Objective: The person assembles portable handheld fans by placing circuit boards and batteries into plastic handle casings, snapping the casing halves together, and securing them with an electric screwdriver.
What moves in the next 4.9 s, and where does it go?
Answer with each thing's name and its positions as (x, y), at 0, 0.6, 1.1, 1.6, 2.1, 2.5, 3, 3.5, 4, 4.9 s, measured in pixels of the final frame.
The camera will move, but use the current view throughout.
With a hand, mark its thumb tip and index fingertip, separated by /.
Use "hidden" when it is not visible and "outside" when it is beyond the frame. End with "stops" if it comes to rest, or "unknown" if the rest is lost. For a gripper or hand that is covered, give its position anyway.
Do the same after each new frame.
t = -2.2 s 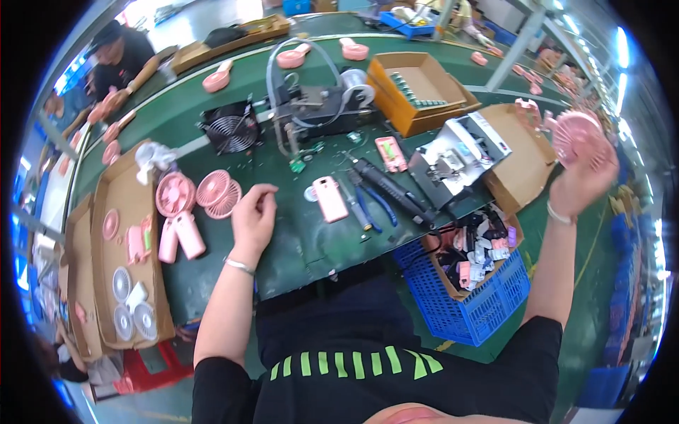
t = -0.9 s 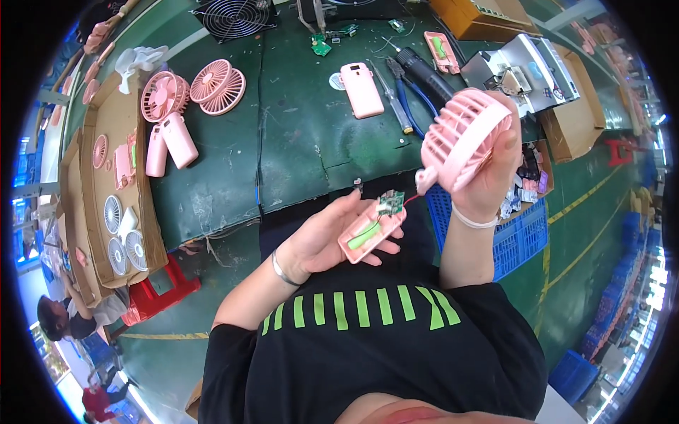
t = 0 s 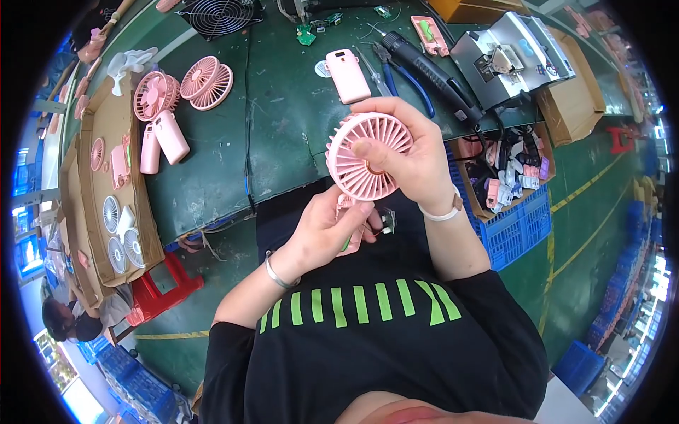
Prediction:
pink handheld fan: (366, 164) (327, 159) (320, 157) (310, 158) (322, 161) (327, 164) (324, 165) (301, 155) (272, 161) (270, 137)
left hand: (365, 202)/(369, 197) (328, 185)/(360, 197) (322, 183)/(349, 181) (312, 180)/(346, 169) (317, 180)/(349, 176) (322, 182)/(354, 179) (318, 185)/(349, 181) (317, 186)/(333, 164) (303, 188)/(305, 165) (298, 157)/(292, 138)
right hand: (357, 147)/(359, 112) (398, 135)/(396, 113) (357, 197)/(348, 187) (354, 213)/(336, 201) (356, 189)/(339, 172) (364, 193)/(345, 185) (350, 213)/(338, 199) (348, 186)/(349, 155) (336, 196)/(343, 194) (485, 158)/(487, 163)

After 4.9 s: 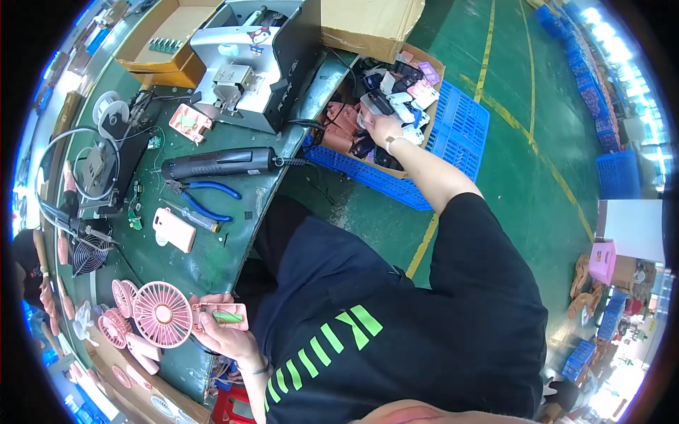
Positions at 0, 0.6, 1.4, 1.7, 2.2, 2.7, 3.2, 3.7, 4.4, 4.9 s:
pink handheld fan: (177, 315) (177, 315) (179, 320) (177, 325) (180, 329) (182, 324) (181, 316) (179, 317) (179, 322) (180, 325)
pink handle cover: hidden (390, 124) (325, 256) (245, 286) (224, 286) (206, 278) (209, 276) (212, 264) (208, 270) (208, 264)
left hand: (200, 312)/(191, 296) (200, 313)/(193, 296) (192, 328)/(189, 306) (189, 329)/(189, 306) (183, 336)/(188, 311) (191, 325)/(197, 303) (193, 318)/(199, 297) (190, 320)/(199, 300) (195, 326)/(193, 302) (193, 328)/(193, 311)
right hand: (367, 123)/(374, 122) (406, 124)/(402, 126) (317, 242)/(310, 260) (254, 298)/(228, 278) (219, 284)/(209, 273) (199, 266)/(193, 265) (214, 268)/(210, 268) (279, 89)/(282, 92) (222, 263)/(189, 252) (221, 296)/(204, 272)

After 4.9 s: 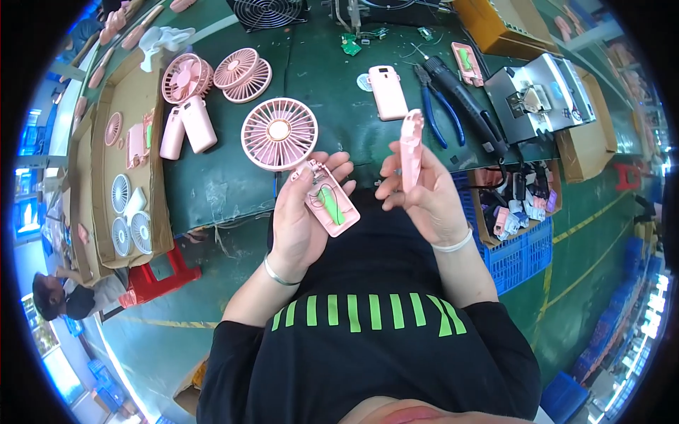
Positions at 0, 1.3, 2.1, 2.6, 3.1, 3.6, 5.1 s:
pink handheld fan: (291, 152) (301, 158) (296, 157) (292, 157) (310, 167) (310, 168) (332, 178)
pink handle cover: (412, 151) (338, 191) (334, 188) (328, 189) (341, 222) (346, 221) hidden
black electric screwdriver: (466, 103) (466, 103) (466, 103) (466, 103) (466, 103) (466, 103) (528, 157)
small clear-handled screwdriver: (422, 110) (422, 110) (422, 110) (422, 110) (422, 110) (408, 158) (422, 114)
left hand: (304, 170)/(321, 157) (347, 188)/(340, 157) (335, 184)/(326, 158) (329, 183)/(328, 159) (338, 209)/(349, 181) (344, 208)/(347, 170) (364, 219)/(375, 191)
right hand: (407, 183)/(396, 150) (351, 221)/(352, 188) (345, 219)/(342, 184) (344, 221)/(337, 185) (350, 226)/(336, 237) (400, 196)/(403, 185) (630, 205)/(599, 147)

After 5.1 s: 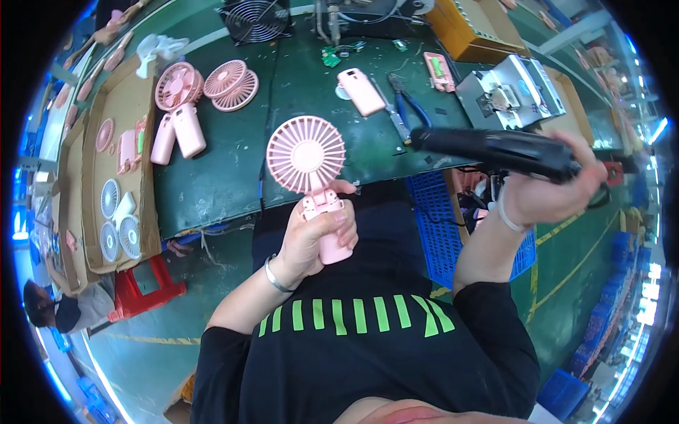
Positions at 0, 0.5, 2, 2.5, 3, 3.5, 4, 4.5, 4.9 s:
pink handheld fan: (313, 178) (294, 187) (310, 182) (287, 217) (271, 235) (283, 199) (312, 186) (327, 180) (332, 178)
black electric screwdriver: (496, 151) (502, 93) (445, 236) (420, 315) (419, 329) (435, 306) (551, 71) (485, 187) (459, 202)
left hand: (343, 215)/(354, 190) (335, 213)/(348, 204) (345, 209)/(346, 195) (353, 235)/(360, 218) (360, 243)/(360, 231) (355, 221)/(353, 209) (353, 205)/(357, 196) stops
right hand: (598, 176)/(561, 129) (570, 104)/(470, 72) (477, 272)/(419, 215) (500, 374)/(432, 366) (500, 385)/(432, 386) (490, 348)/(441, 334) (599, 88)/(546, 53) (564, 222)/(485, 140) (485, 224)/(427, 167)

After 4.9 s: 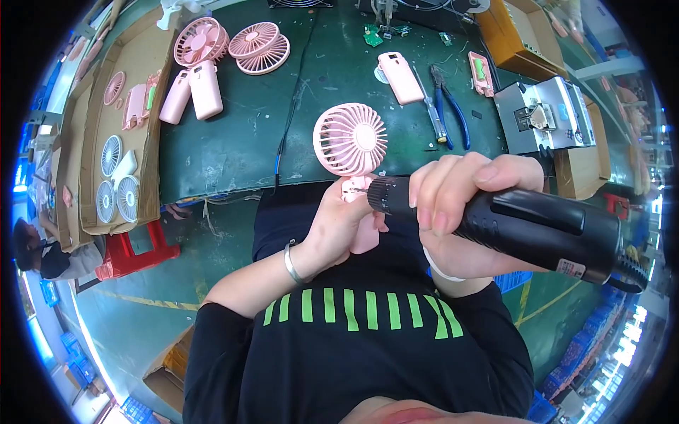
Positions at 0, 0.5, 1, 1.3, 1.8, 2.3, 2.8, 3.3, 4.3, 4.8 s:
pink handheld fan: (353, 161) (362, 165) (336, 143) (261, 62) outside stops
black electric screwdriver: (501, 220) (489, 223) (506, 238) (470, 155) (463, 195) (463, 153) (472, 153) (453, 153) (428, 163) (460, 140)
left hand: (383, 193)/(385, 184) (387, 205)/(387, 200) (366, 183)/(364, 164) (276, 87)/(270, 77) outside (273, 23)/(270, 13) (280, 19)/(280, 12) (303, 32)/(301, 25) (312, 46)/(311, 38) (318, 42)/(316, 37)
right hand: (531, 255)/(490, 183) (554, 259)/(481, 196) (569, 294)/(528, 211) (534, 198)/(450, 120) (414, 162)/(409, 145) (516, 198)/(421, 119) (534, 199)/(446, 122) (430, 160)/(409, 162) (471, 123)/(389, 194) (487, 99)/(422, 183)

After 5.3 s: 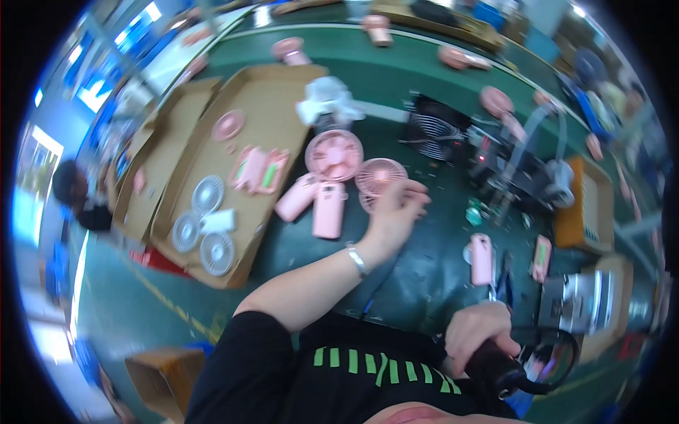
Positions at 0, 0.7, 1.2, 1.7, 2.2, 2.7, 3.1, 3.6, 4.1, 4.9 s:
black electric screwdriver: (492, 366) (470, 379) (481, 353) (476, 349) (492, 357) (481, 367) (490, 328) (520, 313) (521, 315) (523, 326)
pink handheld fan: (501, 109) (501, 109) (481, 106) (444, 70) (471, 102) (406, 240) (392, 260) (414, 280) (424, 273) (421, 298)
left hand: (422, 198)/(422, 190) (446, 82)/(446, 77) (484, 97)/(480, 104) (459, 86)/(456, 79) (424, 92)/(467, 99) (411, 276)/(419, 253) (419, 297)/(418, 271) (426, 327)/(423, 282) (428, 311)/(429, 279) (409, 331)/(438, 313)
right hand: (525, 353)/(455, 370) (502, 377)/(449, 381) (515, 356)/(457, 365) (511, 350)/(453, 356) (520, 363)/(464, 369) (513, 373)/(447, 364) (504, 349)/(451, 310) (547, 341)/(498, 295) (547, 343)/(508, 290) (525, 344)/(513, 301)

